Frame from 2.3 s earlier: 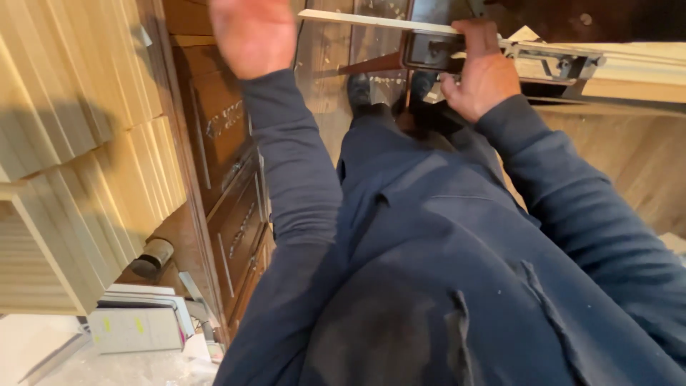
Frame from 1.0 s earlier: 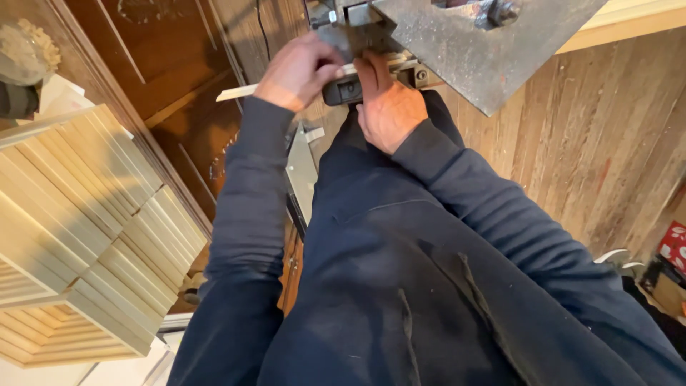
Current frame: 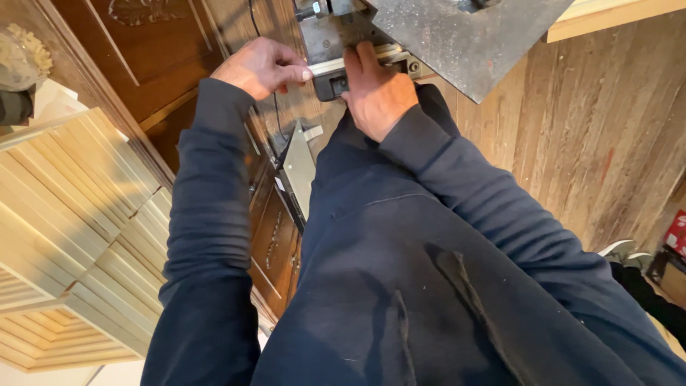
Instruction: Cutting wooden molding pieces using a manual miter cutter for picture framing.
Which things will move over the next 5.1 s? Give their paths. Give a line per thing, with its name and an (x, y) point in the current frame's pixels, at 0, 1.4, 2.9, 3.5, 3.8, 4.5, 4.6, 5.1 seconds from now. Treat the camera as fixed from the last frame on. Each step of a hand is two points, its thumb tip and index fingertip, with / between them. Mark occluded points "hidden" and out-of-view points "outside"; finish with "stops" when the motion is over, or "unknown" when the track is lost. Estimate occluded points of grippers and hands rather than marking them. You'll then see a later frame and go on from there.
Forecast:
short wooden molding strip: (322, 69) (327, 65) (326, 64) (325, 65) (325, 65) (325, 63) (322, 66) (201, 124)
left hand: (311, 74)/(305, 74) (312, 70)/(304, 76) (304, 71)/(295, 75) (305, 72)/(297, 73) (305, 71)/(297, 72) (300, 72)/(296, 76) (294, 71)/(295, 73) (187, 149)/(210, 150)
right hand: (345, 98)/(348, 55) (328, 95)/(358, 46) (334, 93)/(362, 45) (335, 92)/(362, 45) (334, 93)/(363, 43) (332, 94)/(361, 45) (333, 94)/(357, 45) (350, 82)/(340, 71)

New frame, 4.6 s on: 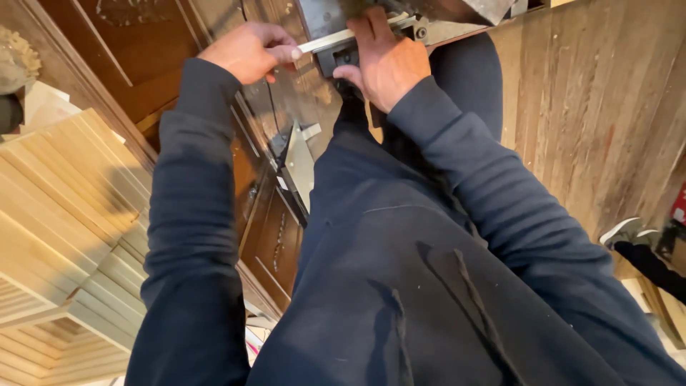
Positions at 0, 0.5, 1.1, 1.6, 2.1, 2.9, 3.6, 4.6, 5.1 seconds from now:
short wooden molding strip: (324, 43) (204, 110) (248, 152) (260, 174) (440, 168) (454, 119) (503, 106) (538, 83) (523, 18)
short wooden molding strip: (374, 123) hidden hidden (415, 193) (450, 168) (601, 92) outside hidden hidden
left hand: (296, 49)/(296, 53) (191, 136)/(214, 137) (238, 170)/(268, 147) (218, 174)/(253, 153) (396, 186)/(396, 199) (420, 159)/(417, 164) (485, 151)/(476, 153) (499, 100)/(508, 78) (497, 38)/(490, 30)
right hand: (335, 71)/(358, 18) (353, 58)/(342, 47) (358, 148)/(359, 144) (408, 182)/(407, 174) (411, 179)/(399, 168) (612, 84)/(588, 88) outside (565, 2)/outside (559, 11)/(559, 5)

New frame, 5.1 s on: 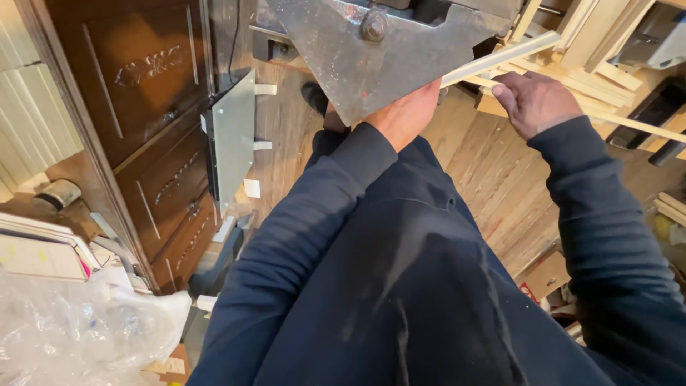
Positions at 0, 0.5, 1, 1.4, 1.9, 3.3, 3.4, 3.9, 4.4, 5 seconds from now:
short wooden molding strip: (461, 74) (460, 69) (458, 68) (459, 68) (458, 68) (466, 71) (466, 71) (460, 74) (460, 63) (457, 58)
long wooden molding strip: (590, 114) (585, 111) (585, 112) (592, 114) (594, 109) (615, 115) (615, 114) (614, 112) (628, 116) (636, 120)
left hand: (431, 80)/(430, 69) (433, 81)/(430, 67) (430, 85)/(434, 59) (432, 88)/(437, 66) (420, 81)/(428, 53) (422, 84)/(423, 63) (415, 83)/(419, 61) (427, 80)/(427, 63) stops
right hand: (493, 88)/(497, 84) (490, 86)/(496, 80) (488, 83)/(494, 78) (490, 78)/(498, 89) (486, 75)/(491, 76) (479, 72)/(482, 75) (478, 71)/(486, 83) (474, 70)/(466, 67) (468, 61)/(465, 59) (465, 60)/(464, 60)

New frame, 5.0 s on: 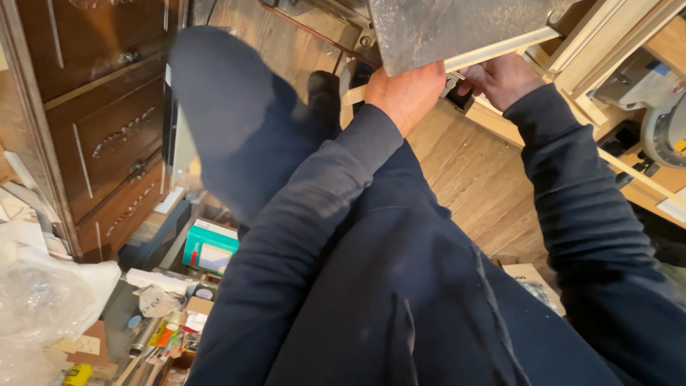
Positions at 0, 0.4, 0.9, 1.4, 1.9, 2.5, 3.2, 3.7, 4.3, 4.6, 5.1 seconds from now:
short wooden molding strip: (452, 64) (455, 66) (455, 67) (459, 65) (457, 63) (459, 60) (463, 57) (472, 88) (236, 82) (213, 71) outside
long wooden molding strip: (602, 155) (606, 154) (608, 158) (613, 158) (614, 154) (612, 151) (615, 155) (608, 170) (602, 238) (530, 228) (411, 180)
left hand: (423, 77)/(425, 68) (428, 75)/(424, 65) (429, 74)/(423, 65) (434, 71)/(429, 60) (431, 71)/(427, 62) (431, 67)/(427, 57) (435, 62)/(430, 50) (445, 82)/(442, 78) (241, 134)/(235, 135) (239, 122)/(231, 115) (87, 10)/(86, 12)
right hand: (459, 68)/(456, 69) (462, 71)/(460, 74) (465, 70)/(460, 72) (468, 70)/(461, 69) (467, 68)/(461, 69) (468, 69)/(463, 70) (473, 68)/(467, 66) (492, 99)/(490, 99) (490, 157)/(490, 175) (419, 132)/(428, 161) (284, 96)/(302, 115)

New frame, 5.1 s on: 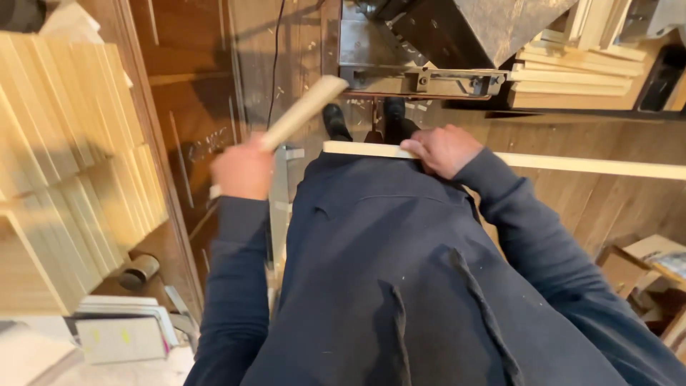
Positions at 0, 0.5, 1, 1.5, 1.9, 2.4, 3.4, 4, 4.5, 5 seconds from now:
short wooden molding strip: (284, 129) (328, 98) outside outside (144, 7) (297, 94) (291, 21) hidden hidden hidden
long wooden molding strip: (525, 161) (509, 137) (487, 50) (503, 42) (523, 38) (517, 41) (451, 38) (439, 35) (425, 28) (354, 35)
left hand: (265, 145)/(263, 147) (312, 124)/(310, 116) (243, 34)/(239, 27) (228, 40)/(221, 22) (205, 48)/(205, 43) (301, 100)/(325, 112) (291, 31)/(286, 19) (288, 30)/(287, 28) (286, 26)/(286, 27) (199, 40)/(198, 49)
right hand: (404, 143)/(414, 153) (392, 128)/(407, 130) (488, 54)/(493, 44) (479, 47)/(474, 27) (475, 52)/(468, 29) (472, 56)/(465, 38) (482, 44)/(484, 37) (486, 40)/(487, 24) (424, 74)/(422, 65) (368, 38)/(364, 35)

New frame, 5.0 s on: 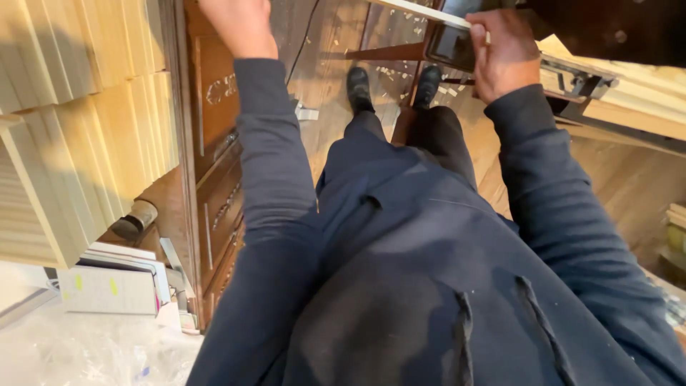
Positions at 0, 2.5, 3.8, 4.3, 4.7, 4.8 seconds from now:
long wooden molding strip: (463, 24) (431, 22) (466, 14) (482, 4) outside outside
right hand: (480, 31)/(475, 26) (455, 31)/(447, 23) (480, 17)/(475, 10) (494, 16)/outside (496, 29)/outside (494, 32)/outside

